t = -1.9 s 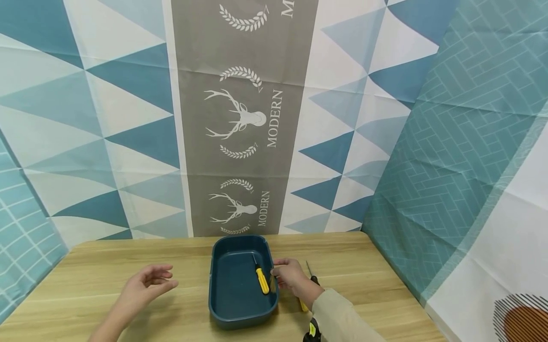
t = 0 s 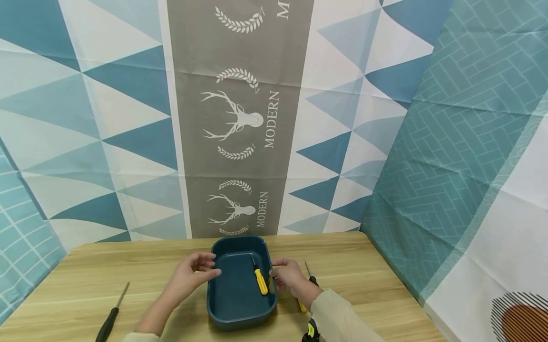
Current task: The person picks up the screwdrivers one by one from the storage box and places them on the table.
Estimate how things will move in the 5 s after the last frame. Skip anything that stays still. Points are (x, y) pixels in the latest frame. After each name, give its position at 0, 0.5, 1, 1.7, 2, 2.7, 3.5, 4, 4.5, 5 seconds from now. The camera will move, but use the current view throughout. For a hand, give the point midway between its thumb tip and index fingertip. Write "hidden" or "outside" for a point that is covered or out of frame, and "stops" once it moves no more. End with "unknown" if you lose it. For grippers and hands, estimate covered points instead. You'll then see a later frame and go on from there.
left hand: (210, 265) (219, 265) (227, 264) (235, 262) (237, 263) (242, 263) (249, 270) (250, 272) stops

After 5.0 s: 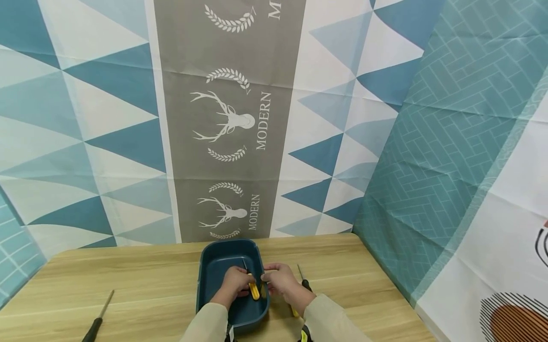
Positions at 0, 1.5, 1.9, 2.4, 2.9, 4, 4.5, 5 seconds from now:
yellow-handled screwdriver: (253, 286) (247, 284) (244, 279) (243, 276) (242, 280) (224, 287) (212, 287) (201, 289)
left hand: (243, 281) (239, 283) (238, 281) (238, 276) (236, 278) (218, 286) (204, 288) (193, 290)

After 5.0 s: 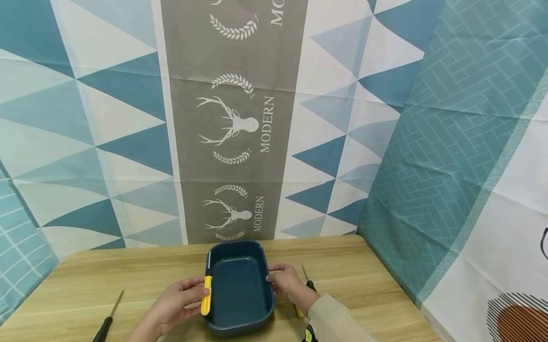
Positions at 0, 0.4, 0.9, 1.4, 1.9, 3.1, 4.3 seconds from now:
yellow-handled screwdriver: (207, 288) (203, 290) (191, 294) (174, 298) (167, 301) (155, 306) hidden
left hand: (199, 289) (194, 292) (183, 294) (166, 298) (158, 301) (147, 306) unknown

